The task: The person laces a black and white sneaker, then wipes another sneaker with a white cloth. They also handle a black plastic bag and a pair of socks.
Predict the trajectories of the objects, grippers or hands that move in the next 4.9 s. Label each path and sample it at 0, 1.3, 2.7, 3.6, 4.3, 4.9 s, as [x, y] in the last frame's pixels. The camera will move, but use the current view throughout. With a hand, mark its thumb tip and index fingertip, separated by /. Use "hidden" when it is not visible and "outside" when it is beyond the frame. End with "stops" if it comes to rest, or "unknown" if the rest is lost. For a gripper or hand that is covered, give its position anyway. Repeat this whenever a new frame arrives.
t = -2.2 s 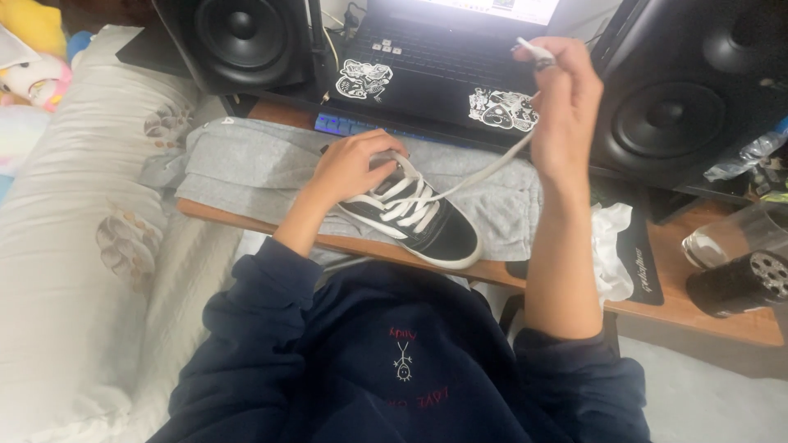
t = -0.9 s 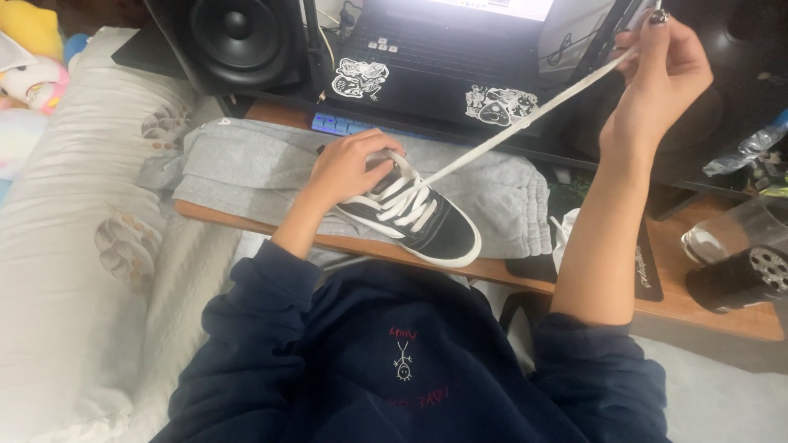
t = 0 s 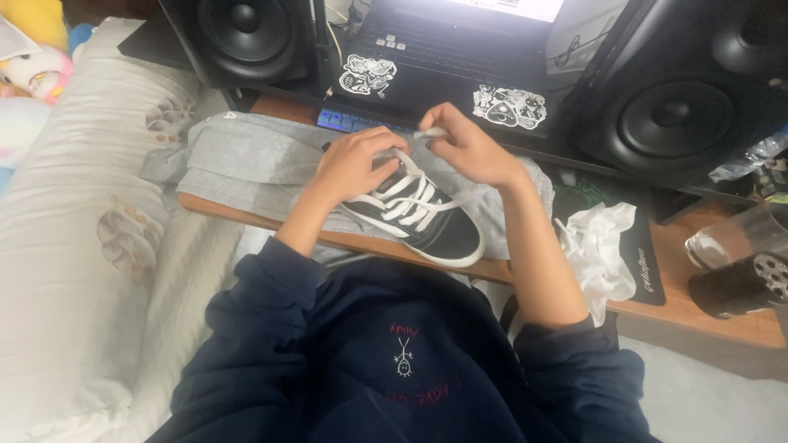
white shoelace: [443, 201] [426, 196] [418, 194] stops
left hand: [396, 162]/[407, 151] [396, 162]/[409, 151] [399, 162]/[394, 151] [396, 163]/[395, 150] [399, 165]/[395, 162] [400, 165]/[398, 160]
right hand: [436, 142]/[424, 125] [416, 138]/[414, 133] [409, 142]/[410, 141] [408, 150]/[412, 149] [408, 149]/[409, 148] [403, 165]/[407, 160]

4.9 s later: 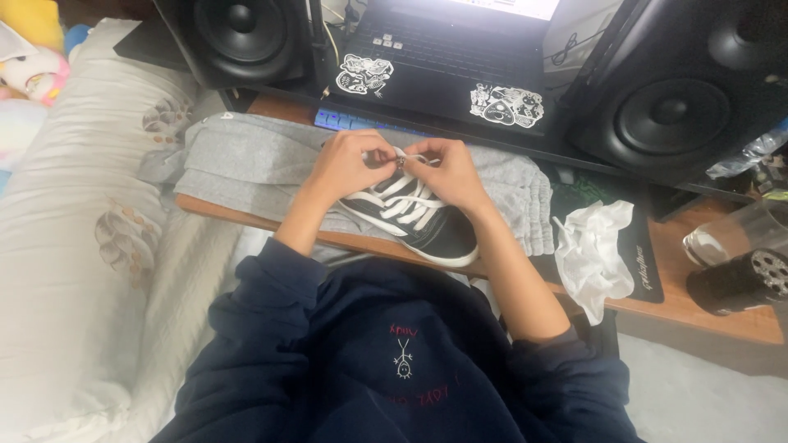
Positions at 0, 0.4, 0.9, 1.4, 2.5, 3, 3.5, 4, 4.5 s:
white shoelace: [410, 194] [403, 194] [405, 195] [401, 192] [424, 175] [415, 185] [416, 181] [412, 188] [413, 194]
left hand: [398, 165]/[395, 160] [398, 166]/[392, 161] [399, 162]/[394, 173] [395, 182]/[379, 187] [383, 167]/[367, 181] [373, 155]/[352, 177] [375, 162]/[370, 174] [395, 159]/[390, 158] [393, 164]/[388, 171]
right hand: [400, 165]/[404, 160] [402, 167]/[405, 152] [405, 168]/[404, 154] [404, 166]/[404, 149] [470, 148]/[480, 133] [444, 184]/[456, 167] [450, 180]/[450, 167] [443, 181]/[465, 146] [434, 199]/[434, 214]

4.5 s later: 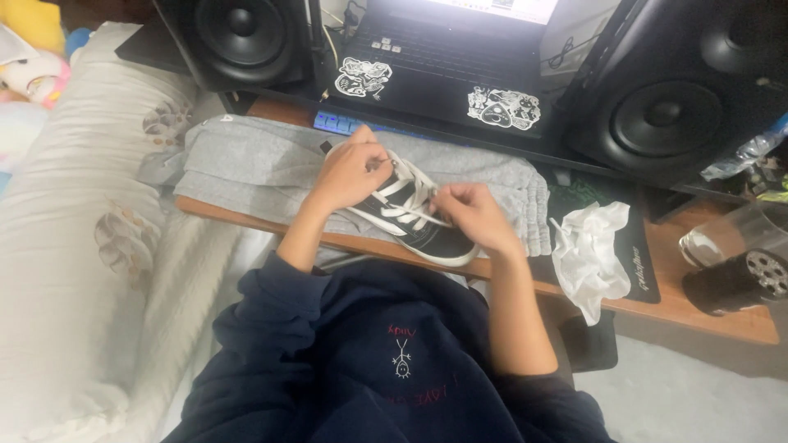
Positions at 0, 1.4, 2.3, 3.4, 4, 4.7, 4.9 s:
white shoelace: [412, 194] [382, 165] [407, 186] [399, 187] stops
left hand: [392, 165]/[387, 172] [383, 191]/[360, 196] [384, 175]/[394, 169] [373, 181]/[376, 199] [403, 166]/[397, 179] [384, 174]/[382, 182] [392, 169]/[385, 176]
right hand: [433, 200]/[433, 214] [378, 190]/[387, 179] [431, 159]/[414, 157] [415, 183]/[397, 170] [404, 184]/[395, 188] [403, 183]/[393, 173] [407, 178]/[395, 174]

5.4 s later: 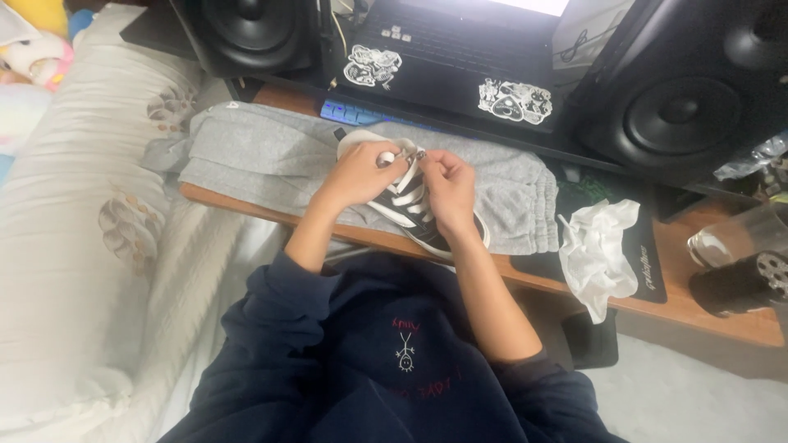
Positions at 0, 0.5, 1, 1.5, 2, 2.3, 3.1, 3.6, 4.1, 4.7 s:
white shoelace: [408, 180] [408, 180] [411, 179] [408, 167] [399, 169] [402, 181] [404, 181] [405, 182] [401, 185] [398, 194]
left hand: [413, 160]/[401, 153] [404, 158]/[402, 156] [389, 162]/[383, 162] [377, 156]/[362, 171] [378, 138]/[363, 154] [406, 161]/[406, 152] [418, 153]/[413, 157] [410, 157]/[404, 160] [399, 167]/[398, 162] [402, 165]/[388, 165]
right hand: [420, 159]/[414, 159] [418, 161]/[410, 160] [423, 174]/[434, 144] [441, 161]/[442, 147] [422, 167]/[420, 134] [429, 159]/[422, 144] [421, 163]/[427, 143] [422, 162]/[424, 148] [426, 162]/[420, 147] [421, 182]/[406, 159]

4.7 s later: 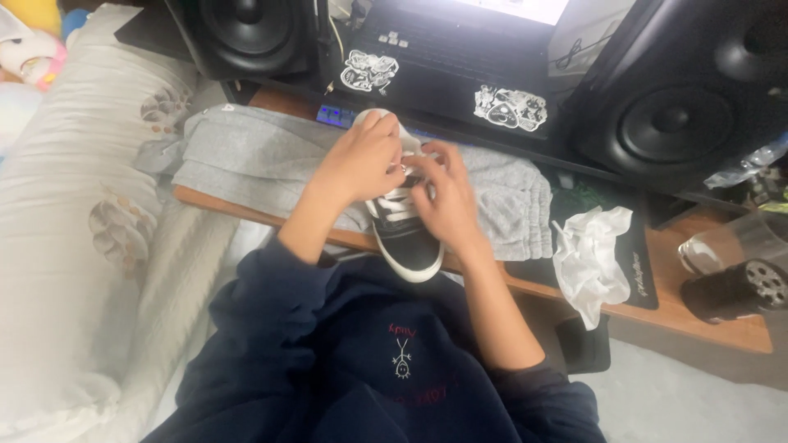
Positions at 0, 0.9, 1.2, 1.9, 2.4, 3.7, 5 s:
white shoelace: [396, 197] [400, 171] [406, 166] [396, 180] [372, 203] stops
left hand: [400, 168]/[387, 169] [371, 153]/[369, 166] [364, 164]/[365, 172] [334, 159]/[350, 159] [341, 167]/[351, 169] [353, 172]/[364, 172] [352, 167]/[344, 166]
right hand: [420, 186]/[405, 163] [425, 184]/[421, 199] [461, 162]/[460, 182] [444, 192]/[449, 212] [391, 165]/[380, 155] [385, 167]/[375, 163] [377, 165]/[371, 160]

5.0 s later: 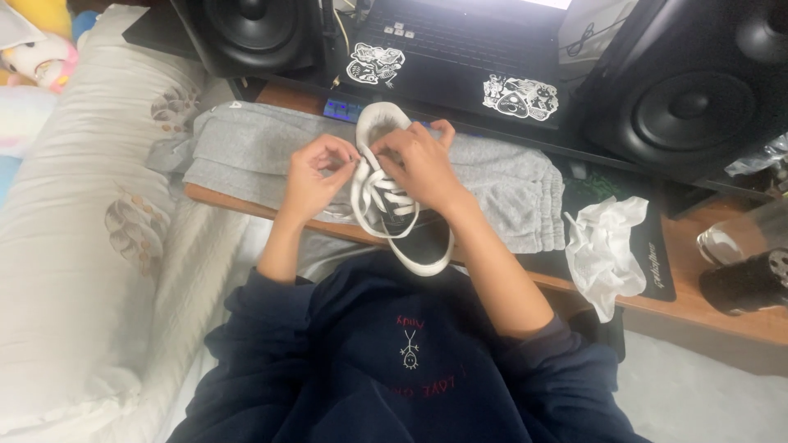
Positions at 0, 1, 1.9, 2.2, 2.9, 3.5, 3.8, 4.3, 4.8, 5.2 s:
white shoelace: [374, 193] [376, 190] [379, 182] [385, 175] [386, 182] [392, 166] [391, 179] stops
left hand: [356, 162]/[349, 161] [366, 182]/[363, 153] [359, 161]/[367, 147] [363, 166]/[370, 155] [359, 172]/[357, 187] [360, 174]/[359, 182] [360, 166]/[344, 177] [363, 167]/[350, 174] [370, 165]/[376, 148] [368, 152]/[370, 148]
right hand: [382, 159]/[376, 154] [382, 155]/[381, 152] [394, 148]/[394, 145] [420, 135]/[420, 134] [384, 159]/[384, 155] [436, 111]/[429, 109] [382, 147]/[375, 144] [404, 133]/[407, 137] [376, 143]/[378, 143] [385, 139]/[390, 148]

